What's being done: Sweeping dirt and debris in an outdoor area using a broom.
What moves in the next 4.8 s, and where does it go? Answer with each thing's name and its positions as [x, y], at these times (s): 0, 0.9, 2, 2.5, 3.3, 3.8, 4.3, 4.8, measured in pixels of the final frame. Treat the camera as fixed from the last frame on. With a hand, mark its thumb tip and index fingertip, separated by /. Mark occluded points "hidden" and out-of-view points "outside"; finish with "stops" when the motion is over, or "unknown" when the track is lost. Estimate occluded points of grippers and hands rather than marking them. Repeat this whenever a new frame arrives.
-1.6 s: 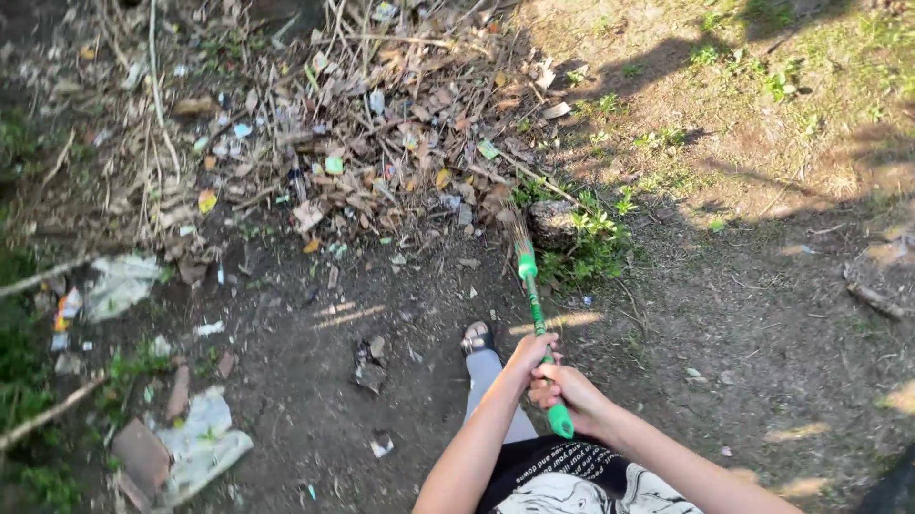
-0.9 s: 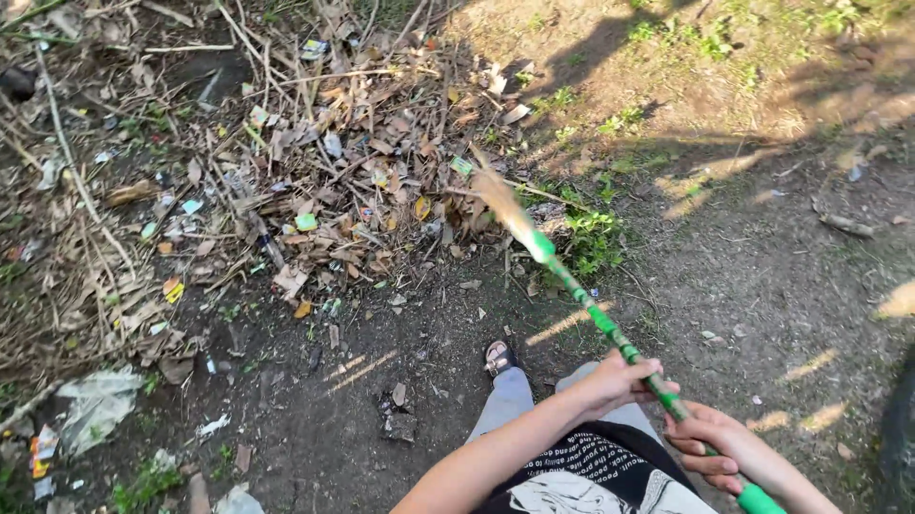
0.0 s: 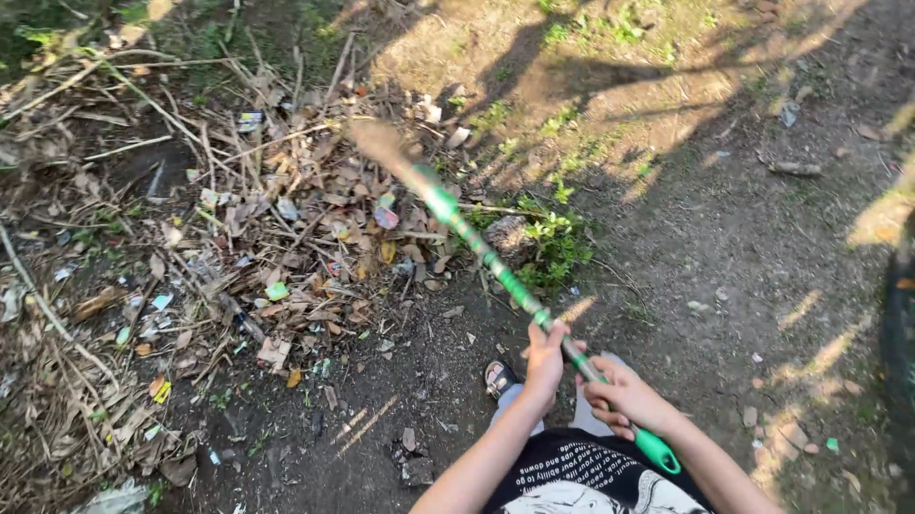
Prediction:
green-handled broom: [503, 277] [626, 187] [640, 174] [606, 176] [547, 232] outside outside outside
left hand: [558, 324]/[551, 322] [694, 233]/[687, 232] [655, 206]/[661, 210] [673, 196]/[646, 202] [628, 238]/[638, 239] [668, 465]/[673, 453] [754, 472]/[753, 470] [745, 433]/[755, 431]
right hand: [585, 393]/[586, 383] [744, 258]/[737, 256] [666, 225]/[671, 230] [708, 233]/[712, 234] [672, 263]/[663, 267] [748, 467]/[739, 467] [813, 493]/[818, 492] [866, 481]/[853, 475]

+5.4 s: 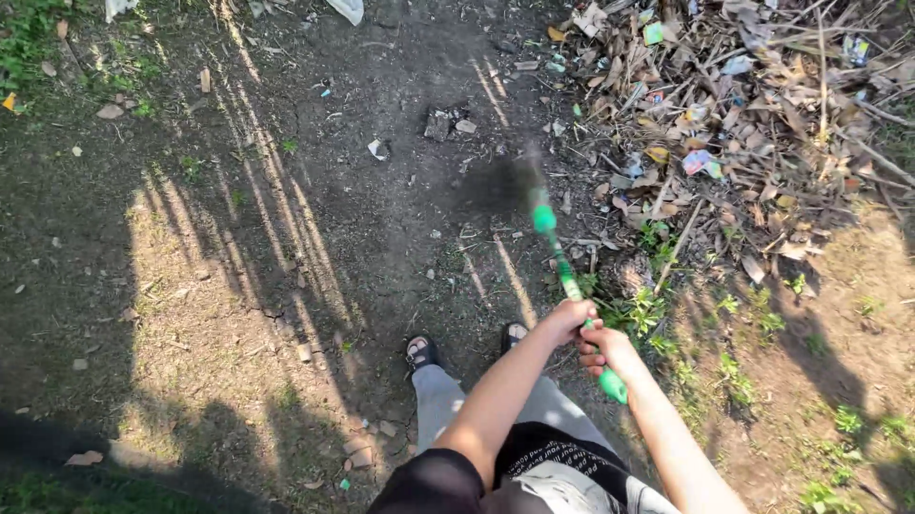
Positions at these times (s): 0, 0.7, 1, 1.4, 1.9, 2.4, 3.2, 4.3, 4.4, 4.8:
green-handled broom: [563, 268] [529, 353] [592, 336] [517, 381] [530, 475] [575, 445] [702, 342] [716, 342] [723, 329] [729, 334]
left hand: [594, 306]/[595, 312] [589, 372]/[593, 372] [636, 372]/[639, 378] [564, 413]/[570, 425] [575, 478]/[583, 481] [615, 450]/[624, 468] [736, 361]/[744, 369] [761, 358]/[768, 363] [761, 356]/[768, 358] [765, 381]/[774, 392]
right hand: [578, 330]/[583, 334] [606, 401]/[609, 408] [637, 412]/[636, 424] [578, 489]/[568, 456] outside outside [789, 419]/[781, 424] [825, 395]/[798, 386] [819, 390]/[804, 387] [786, 442]/[773, 430]

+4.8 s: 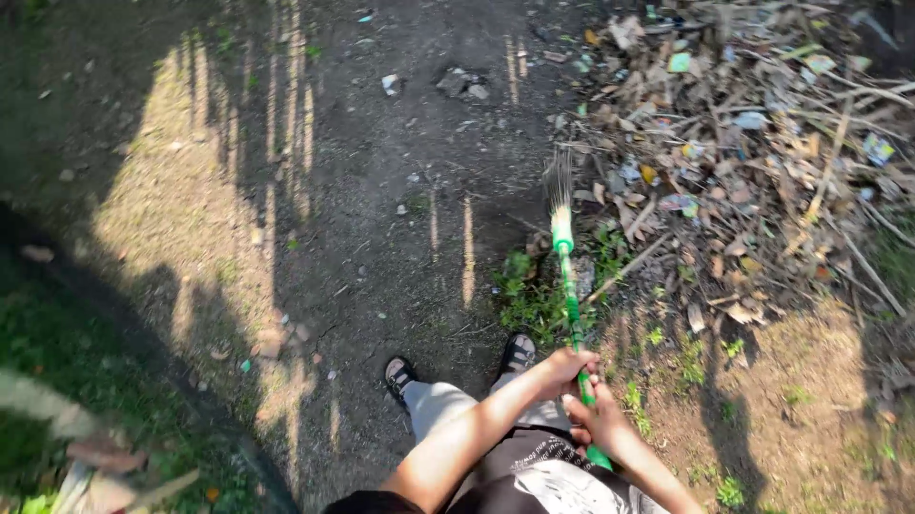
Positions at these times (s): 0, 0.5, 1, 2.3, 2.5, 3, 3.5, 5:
green-handled broom: [570, 300] [341, 362] [303, 353] [206, 181] [162, 206] [183, 147] [43, 194] outside
left hand: [593, 360]/[593, 370] [398, 367]/[408, 373] [358, 363]/[362, 365] [262, 202]/[266, 201] [228, 207]/[233, 205] [223, 180]/[222, 181] [116, 200]/[119, 199] outside
right hand: [568, 398]/[566, 389] [405, 418]/[401, 405] [333, 408]/[344, 408] [243, 221]/[248, 205] [190, 201]/[203, 201] [191, 203]/[204, 207] [61, 192]/[70, 192] outside

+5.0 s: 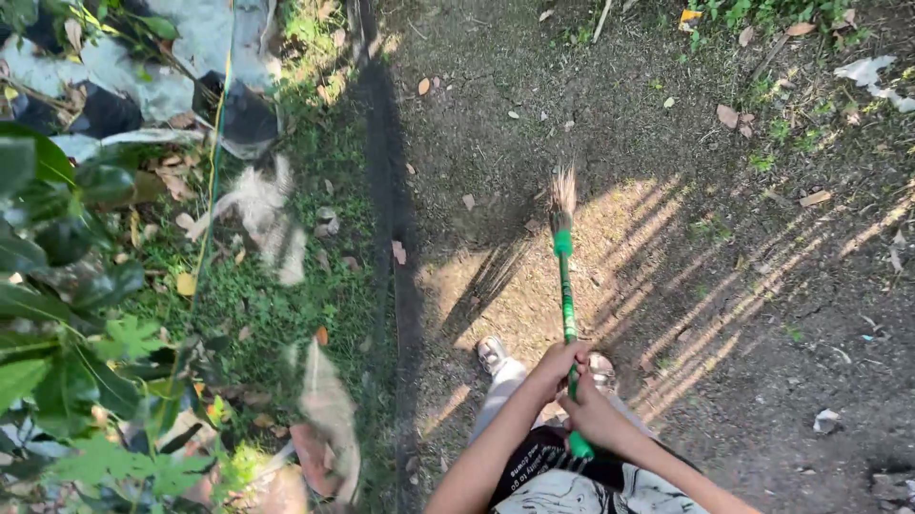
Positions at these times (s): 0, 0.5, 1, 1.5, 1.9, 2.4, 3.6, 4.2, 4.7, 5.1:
green-handled broom: [568, 307] [482, 300] [506, 243] [470, 183] [546, 148] [469, 126] [444, 67] [484, 86] [462, 77] [527, 112]
small orange-brown leaf: [423, 86] [423, 86] [423, 86] [423, 86] [423, 86] [423, 86] outside outside [658, 123] [658, 123]
left hand: [581, 348]/[580, 356] [514, 324]/[515, 332] [520, 288]/[524, 284] [515, 213]/[513, 217] [556, 196]/[555, 196] [514, 179]/[513, 181] [452, 125]/[456, 119] [480, 143]/[485, 140] [474, 132]/[476, 129] [497, 157]/[509, 162]
right hand: [562, 399]/[564, 380] [513, 355]/[511, 355] [490, 332]/[504, 305] [502, 218]/[503, 219] [526, 203]/[524, 207] [500, 146]/[498, 151] [411, 105]/[425, 100] [453, 117]/[453, 118] [460, 116]/[455, 117] [455, 148]/[451, 154]

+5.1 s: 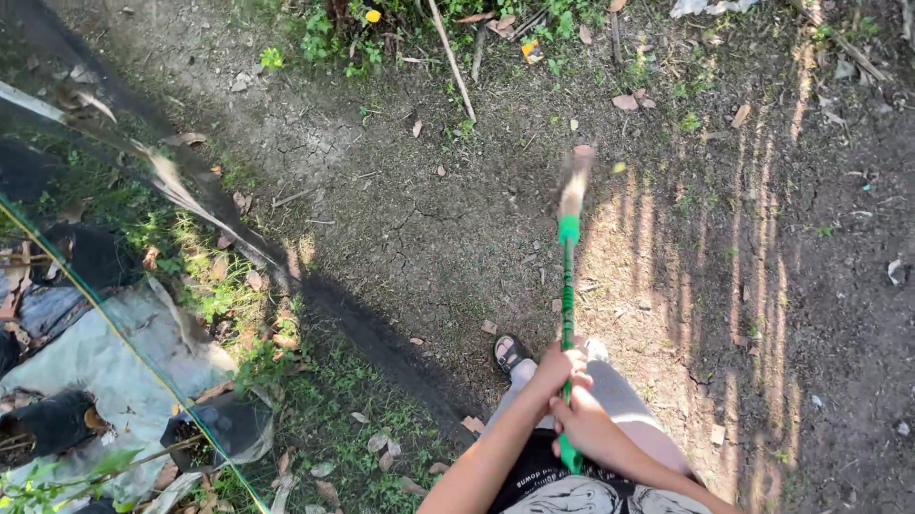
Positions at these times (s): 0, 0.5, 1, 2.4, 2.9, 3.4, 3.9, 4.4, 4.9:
green-handled broom: [568, 300] [557, 325] [538, 327] [433, 270] [472, 209] [516, 194] [476, 195] [516, 182] [569, 204]
left hand: [575, 357]/[576, 342] [589, 369]/[590, 369] [569, 381]/[569, 364] [465, 288]/[462, 283] [506, 215]/[521, 226] [530, 235]/[536, 242] [495, 237]/[491, 245] [512, 225]/[509, 227] [575, 247]/[564, 248]
right hand: [556, 402]/[554, 407] [593, 408]/[587, 416] [586, 429]/[574, 422] [482, 337]/[479, 327] [505, 243]/[502, 244] [515, 250]/[508, 250] [471, 231]/[468, 233] [479, 226]/[488, 230] [548, 237]/[551, 243]

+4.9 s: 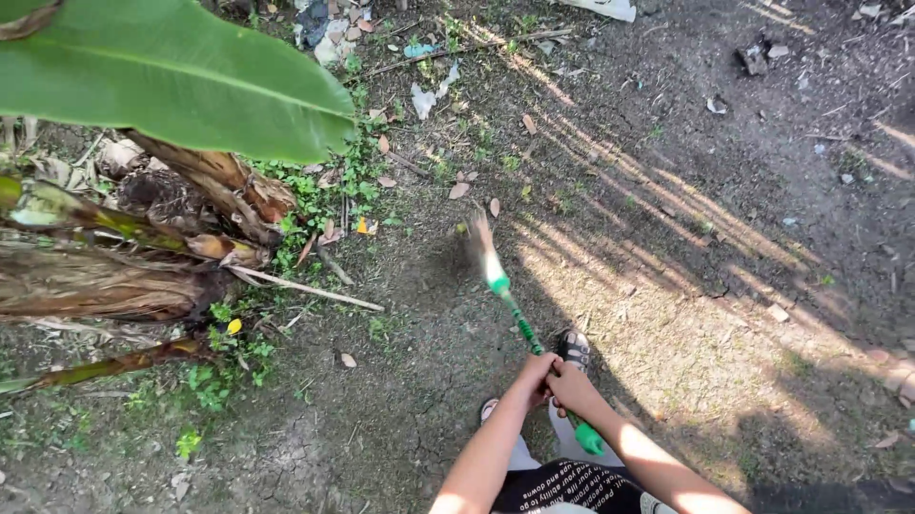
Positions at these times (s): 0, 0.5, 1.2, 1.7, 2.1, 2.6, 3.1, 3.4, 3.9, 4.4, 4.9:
green-handled broom: [526, 328] [517, 309] [536, 249] [393, 266] [473, 225] [439, 241] [470, 219] [460, 227] [536, 189] [606, 190] [605, 198]
small orange-brown leaf: [495, 207] [495, 207] [580, 146] [578, 151] [578, 151] [578, 151] [578, 151] [578, 151] [578, 151] [595, 125] [682, 52]
oval pale brown leaf: [459, 190] [459, 190] [459, 190] [459, 190] [459, 190] [459, 190] [469, 109] [486, 122] [578, 72] [616, 71] [616, 71]
left hand: [566, 353]/[557, 356] [555, 323]/[559, 326] [570, 280]/[565, 286] [434, 275]/[437, 285] [499, 263]/[493, 270] [472, 265]/[471, 270] [480, 251]/[482, 251] [492, 256]/[495, 264] [553, 224]/[548, 231] [629, 215]/[624, 223] [648, 228]/[628, 238]
right hand: [545, 374]/[549, 369] [564, 341]/[555, 337] [555, 303]/[558, 298] [439, 288]/[445, 296] [459, 262]/[462, 273] [450, 270]/[451, 275] [465, 264]/[466, 267] [477, 257]/[475, 266] [536, 230]/[536, 238] [615, 220]/[609, 229] [658, 222]/[653, 223]

